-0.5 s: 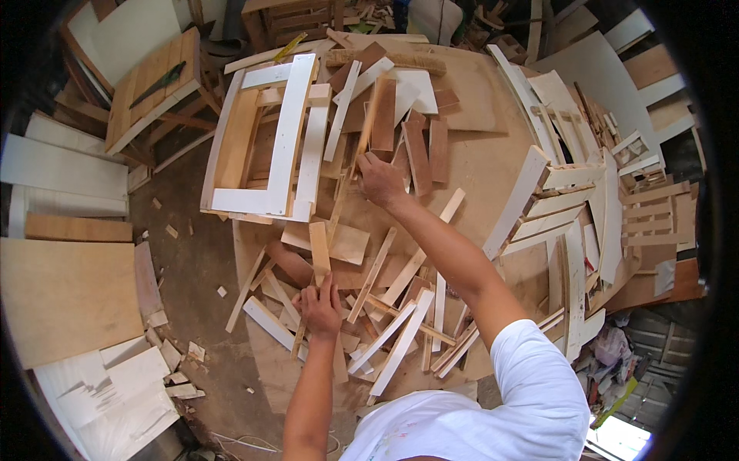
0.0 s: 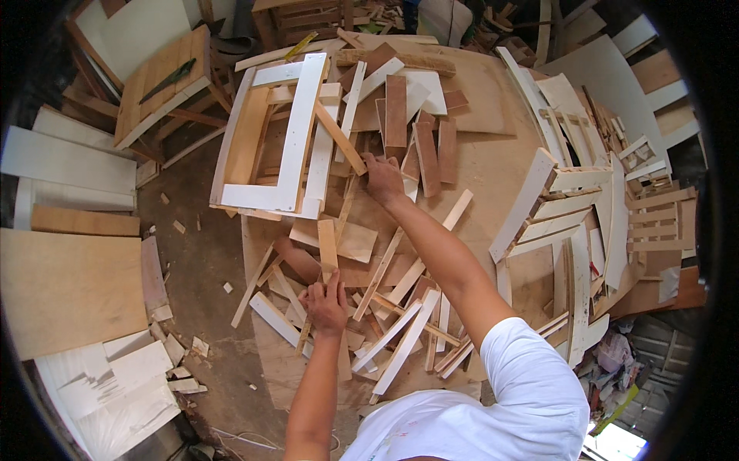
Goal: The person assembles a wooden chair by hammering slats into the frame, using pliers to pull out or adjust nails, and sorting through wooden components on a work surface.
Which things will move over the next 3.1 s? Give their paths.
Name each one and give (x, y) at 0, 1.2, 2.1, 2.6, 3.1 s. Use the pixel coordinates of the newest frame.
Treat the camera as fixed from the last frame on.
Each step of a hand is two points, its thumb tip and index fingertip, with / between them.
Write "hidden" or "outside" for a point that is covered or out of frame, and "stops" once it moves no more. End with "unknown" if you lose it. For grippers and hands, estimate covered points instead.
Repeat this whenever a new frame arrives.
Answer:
long thin wooden stick: hidden hidden (379, 209) (375, 257) (375, 257)
right hand: (366, 177)/(364, 155) (375, 182)/(375, 171) (377, 228)/(385, 219) (388, 283)/(393, 278) (375, 177)/(385, 172)

